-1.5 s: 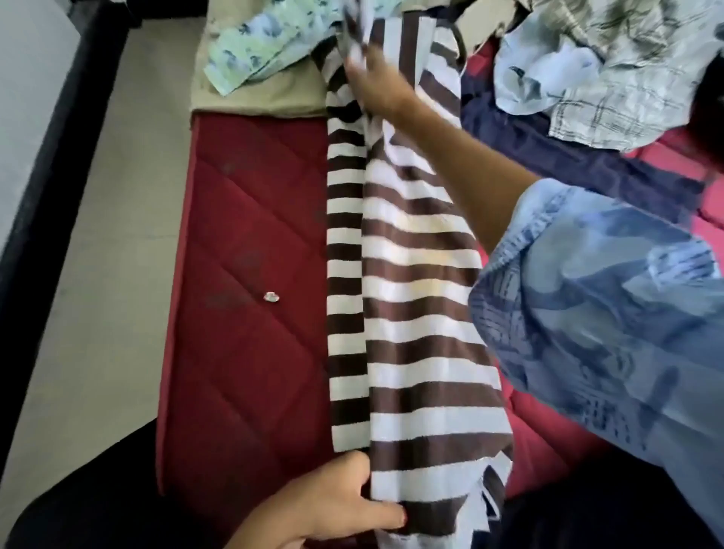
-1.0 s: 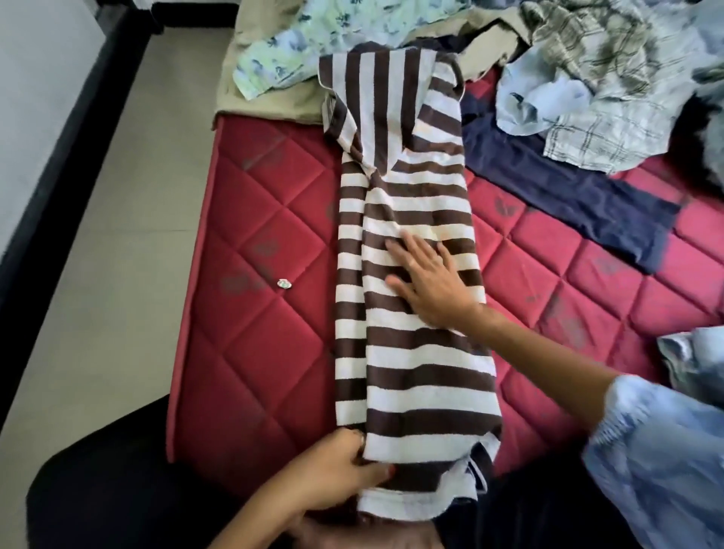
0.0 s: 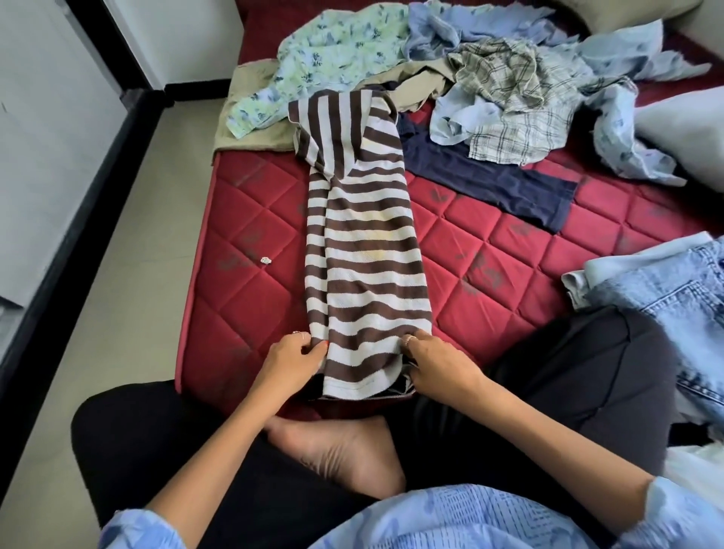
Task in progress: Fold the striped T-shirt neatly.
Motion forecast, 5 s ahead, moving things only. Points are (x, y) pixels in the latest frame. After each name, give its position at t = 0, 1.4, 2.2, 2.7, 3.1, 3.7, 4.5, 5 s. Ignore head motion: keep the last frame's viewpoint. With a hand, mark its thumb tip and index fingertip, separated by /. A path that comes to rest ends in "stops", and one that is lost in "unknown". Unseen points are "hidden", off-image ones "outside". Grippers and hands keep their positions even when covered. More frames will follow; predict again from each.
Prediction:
brown and white striped T-shirt: (364, 249) (373, 292) (361, 235) (362, 213) (360, 257) (360, 268) (367, 243) (493, 275)
left hand: (322, 341)/(313, 363) (318, 373)/(335, 379) (319, 312)/(317, 330) (332, 271)/(331, 279) (295, 250)/(309, 277) (320, 291)/(328, 302) (321, 237)/(326, 269) (328, 236)/(339, 252)
right hand: (404, 365)/(400, 350) (456, 359)/(458, 369) (419, 305)/(427, 300) (387, 300)/(369, 275) (381, 292)/(390, 291) (358, 221)/(356, 208) (380, 285)/(364, 256) (496, 222)/(491, 227)

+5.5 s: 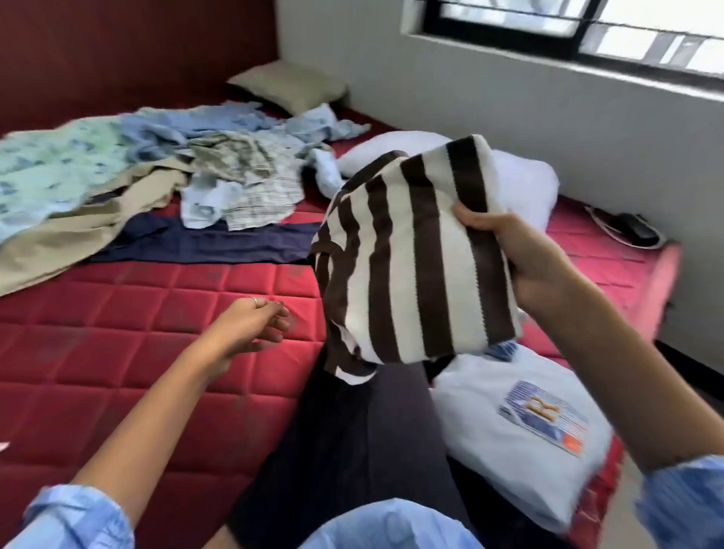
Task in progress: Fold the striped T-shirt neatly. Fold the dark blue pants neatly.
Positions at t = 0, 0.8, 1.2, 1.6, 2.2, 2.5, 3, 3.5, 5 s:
brown and white striped T-shirt: (413, 260) (555, 434) (566, 445) (588, 418) (580, 424) (562, 405) (562, 405) hidden hidden
dark blue pants: (204, 242) (204, 242) (204, 242) (204, 242) (204, 242) (204, 242) (204, 242) (204, 242) (217, 213)
left hand: (280, 303)/(289, 313) (401, 306)/(405, 320) (380, 296)/(387, 308) (426, 374)/(417, 377) (424, 354)/(424, 376) (367, 299)/(373, 311) (225, 304)/(232, 314) (150, 279)/(158, 282) (162, 262)/(138, 247)
right hand: (446, 212)/(427, 214) (634, 471)/(669, 473) (507, 356)/(517, 337) (442, 406)/(450, 399) (467, 375)/(466, 374) (416, 316)/(415, 321) (292, 294)/(292, 297) (222, 264)/(227, 269) (215, 161)/(222, 159)

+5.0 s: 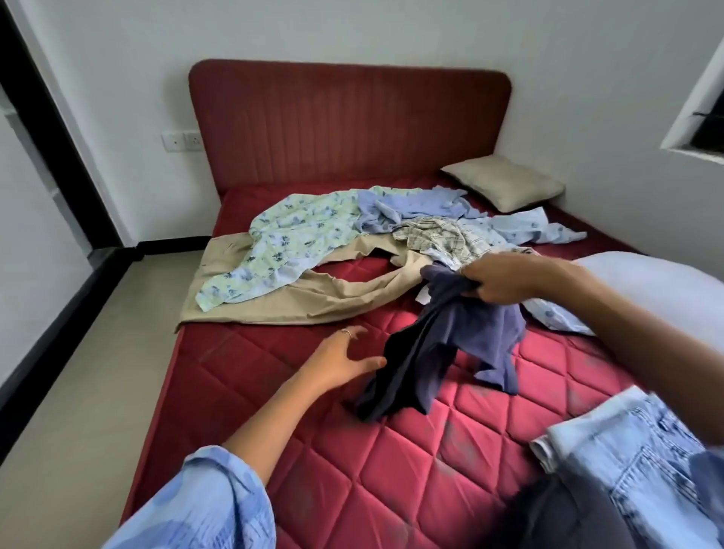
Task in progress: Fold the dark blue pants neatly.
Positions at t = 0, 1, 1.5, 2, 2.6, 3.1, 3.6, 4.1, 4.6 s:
dark blue pants: (447, 334) (527, 399) (443, 421) (318, 279) outside outside outside outside outside
left hand: (383, 362)/(364, 334) (479, 451)/(468, 441) (257, 355)/(281, 347) (183, 171)/(203, 156) unknown
right hand: (466, 291)/(469, 286) (557, 309)/(573, 312) (502, 343)/(543, 345) (471, 143)/(487, 163) unknown

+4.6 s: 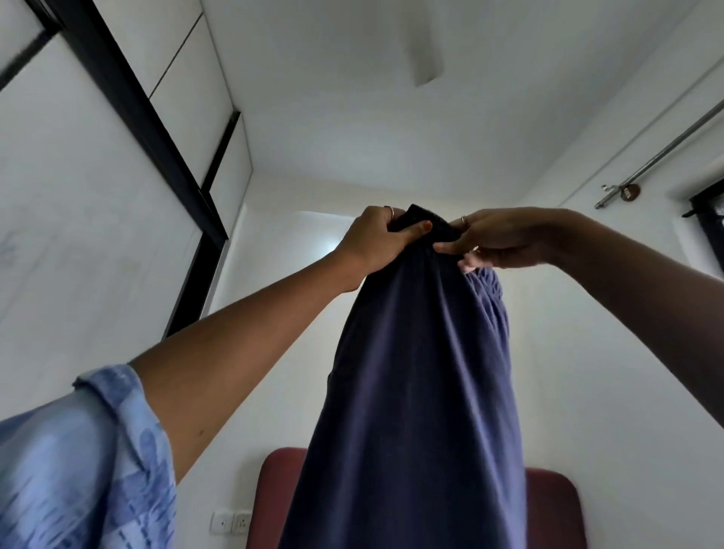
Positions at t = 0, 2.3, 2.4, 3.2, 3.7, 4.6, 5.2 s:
dark blue pants: (419, 391) (420, 493) (432, 483) hidden hidden hidden hidden
left hand: (430, 222)/(424, 229) (364, 446)/(360, 388) (377, 439)/(384, 420) unknown

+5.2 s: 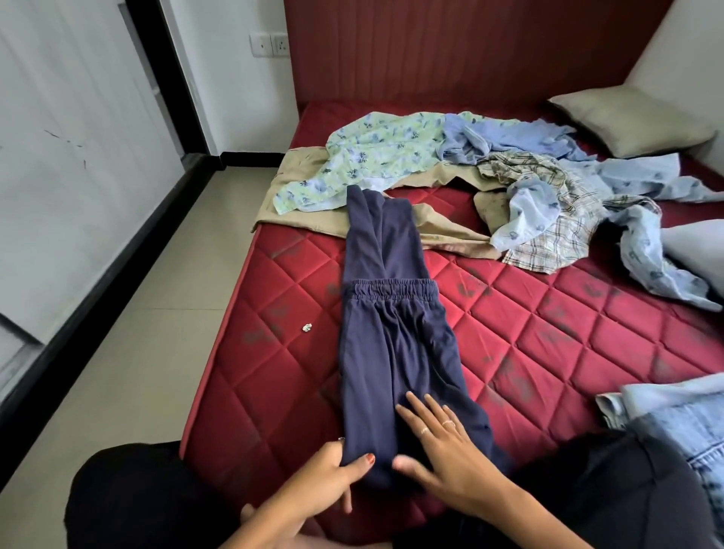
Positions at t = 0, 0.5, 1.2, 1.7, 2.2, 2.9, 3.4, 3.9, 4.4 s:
dark blue pants: (396, 345) (396, 360) (389, 395) (385, 381) (388, 367) (392, 382) (385, 388) (380, 355) (404, 328)
left hand: (376, 454)/(375, 454) (363, 400)/(342, 433) (325, 397)/(345, 410) (356, 406)/(339, 403) (349, 370)/(336, 373) (332, 326)/(322, 335) (328, 387)/(348, 395) (345, 388)/(333, 395) (349, 293)/(360, 304)
right hand: (390, 462)/(396, 402) (432, 470)/(401, 443) (371, 363)/(386, 359) (417, 364)/(432, 355) (416, 334)/(424, 326) (415, 474)/(398, 433) (375, 351)/(372, 324) (358, 452)/(371, 385) (426, 329)/(422, 317)

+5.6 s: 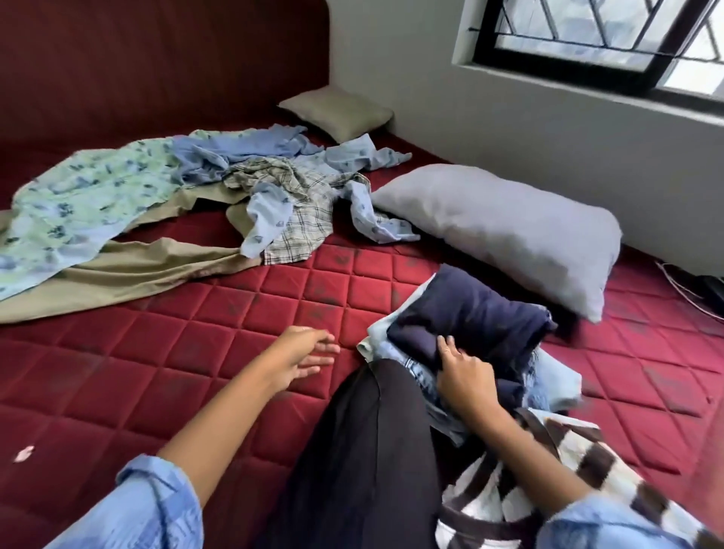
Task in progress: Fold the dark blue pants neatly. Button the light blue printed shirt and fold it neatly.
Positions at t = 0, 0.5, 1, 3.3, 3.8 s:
light blue printed shirt: (360, 198) (360, 198) (360, 198) (294, 136) (104, 177)
left hand: (329, 333)/(334, 339) (261, 346)/(268, 356) (152, 303)/(161, 312) (122, 93)/(87, 123) outside
right hand: (448, 373)/(444, 342) (399, 311)/(410, 315) (285, 267)/(298, 270) unknown

